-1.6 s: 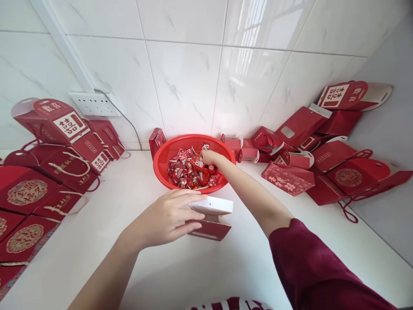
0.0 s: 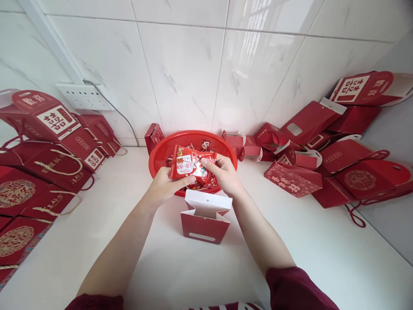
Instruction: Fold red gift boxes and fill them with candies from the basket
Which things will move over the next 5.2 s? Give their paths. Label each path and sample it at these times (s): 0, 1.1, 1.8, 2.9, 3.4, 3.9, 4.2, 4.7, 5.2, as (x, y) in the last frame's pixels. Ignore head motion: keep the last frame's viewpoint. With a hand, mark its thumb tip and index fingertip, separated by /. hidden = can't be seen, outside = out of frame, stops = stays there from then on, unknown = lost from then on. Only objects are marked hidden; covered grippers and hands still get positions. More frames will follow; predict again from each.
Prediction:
plain red folding gift box: (205, 220) (205, 220) (205, 220) (214, 225) (216, 223) (214, 225) (201, 211) (199, 210) (199, 216)
large red and white snack packet: (193, 164) (194, 163) (208, 198) hidden hidden hidden hidden hidden hidden
left hand: (195, 177)/(194, 171) (201, 180)/(196, 186) (202, 209)/(210, 198) (198, 236)/(209, 209) (194, 225)/(197, 217) (190, 208)/(192, 217) (183, 206)/(191, 213) (186, 194)/(180, 202) (187, 200)/(183, 207)
right hand: (203, 159)/(199, 161) (203, 166)/(211, 171) (211, 204)/(213, 197) (216, 235)/(211, 235) (211, 214)/(208, 216) (212, 218)/(212, 225) (208, 179)/(200, 183) (209, 168)/(209, 171) (206, 170)/(209, 169)

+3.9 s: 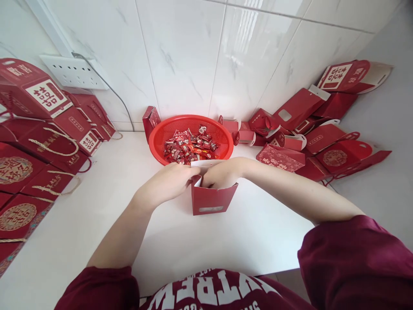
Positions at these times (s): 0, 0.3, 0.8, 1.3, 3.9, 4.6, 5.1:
plain red folding gift box: (212, 195) (200, 184) (198, 184) (199, 189) hidden (202, 190) (202, 190)
orange wrapped candy: (201, 152) (201, 152) (201, 152) (201, 152) (195, 145) hidden hidden
left hand: (192, 179)/(194, 187) (186, 175)/(193, 182) (188, 165)/(182, 174) (189, 171)/(185, 180) unknown
right hand: (211, 187)/(211, 193) (210, 146)/(203, 151) (205, 150)/(206, 153) (202, 152)/(205, 152) (200, 146)/(201, 151) (194, 166)/(190, 162) (194, 160)/(190, 157)

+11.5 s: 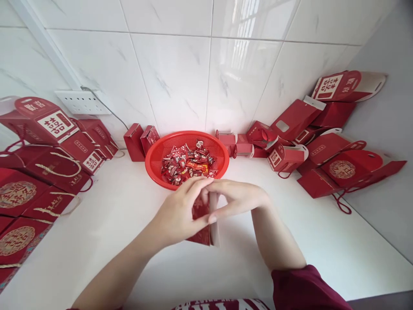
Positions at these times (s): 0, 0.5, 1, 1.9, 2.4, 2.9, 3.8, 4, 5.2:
red floral-patterned gift box: (202, 222) (170, 237) (195, 207) (202, 218) (202, 221) (200, 220) (197, 214) (186, 220) (179, 213)
left hand: (208, 212)/(213, 178) (193, 207)/(195, 201) (188, 197)/(190, 194) (196, 207)/(190, 213) (195, 239)/(203, 215) (190, 222)/(199, 217) (183, 218)/(201, 201) (168, 224)/(193, 210) (170, 207)/(176, 212)
right hand: (212, 224)/(206, 208) (194, 212)/(196, 212) (204, 191)/(197, 182) (208, 204)/(203, 202) (208, 207)/(205, 209) (207, 203)/(205, 203) (202, 175)/(202, 177) unknown

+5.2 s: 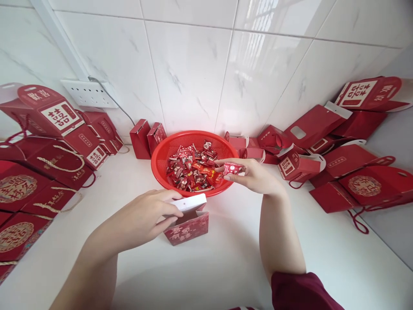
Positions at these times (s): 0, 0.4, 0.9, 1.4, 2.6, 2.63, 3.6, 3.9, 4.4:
red floral-patterned gift box: (187, 223) (192, 218) (194, 217) (193, 220) (198, 215) (198, 216) (200, 219) (200, 220) (203, 224)
red candy packet with white spots: (234, 170) (231, 168) (225, 169) (189, 211) (195, 221) stops
square candy packet with white label: hidden hidden hidden hidden (201, 181) (201, 181) (204, 163) (204, 163) hidden
left hand: (178, 217)/(184, 222) (187, 217)/(197, 209) (192, 212)/(202, 207) (190, 216)/(195, 210) (195, 219)/(208, 214) (195, 219)/(208, 214) (195, 222)/(209, 214) (194, 225)/(208, 218) (196, 236)/(212, 227)
right hand: (225, 176)/(215, 163) (223, 176)/(224, 160) (223, 175)/(224, 164) (201, 211)/(195, 204) (201, 174)/(195, 178) (201, 176)/(196, 179) (197, 195)/(188, 191) (193, 191)/(189, 190) (193, 177)/(194, 176)

